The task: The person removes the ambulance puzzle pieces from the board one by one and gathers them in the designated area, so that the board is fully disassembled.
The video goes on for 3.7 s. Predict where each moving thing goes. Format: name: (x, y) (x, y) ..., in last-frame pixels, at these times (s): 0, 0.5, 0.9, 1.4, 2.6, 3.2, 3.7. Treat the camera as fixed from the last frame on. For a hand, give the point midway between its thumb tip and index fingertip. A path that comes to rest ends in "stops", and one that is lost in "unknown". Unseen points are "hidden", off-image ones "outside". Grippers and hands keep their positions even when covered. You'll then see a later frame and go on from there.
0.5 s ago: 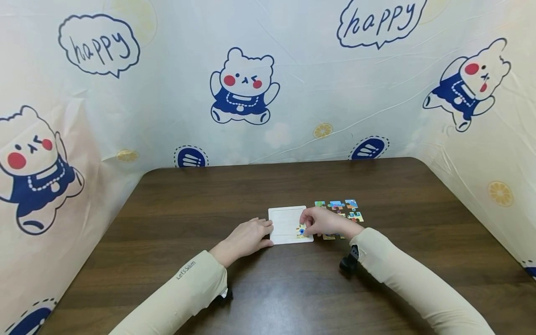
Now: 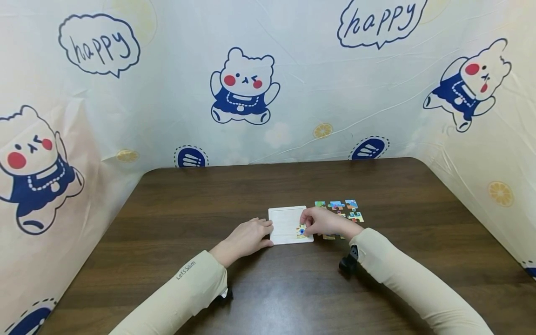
yellow puzzle piece with blue wheel: (301, 231) (303, 230) (303, 230) (303, 230) (325, 218) (354, 224) (363, 232)
right hand: (296, 230) (297, 226) (297, 225) (297, 226) (322, 215) (350, 219) (359, 227)

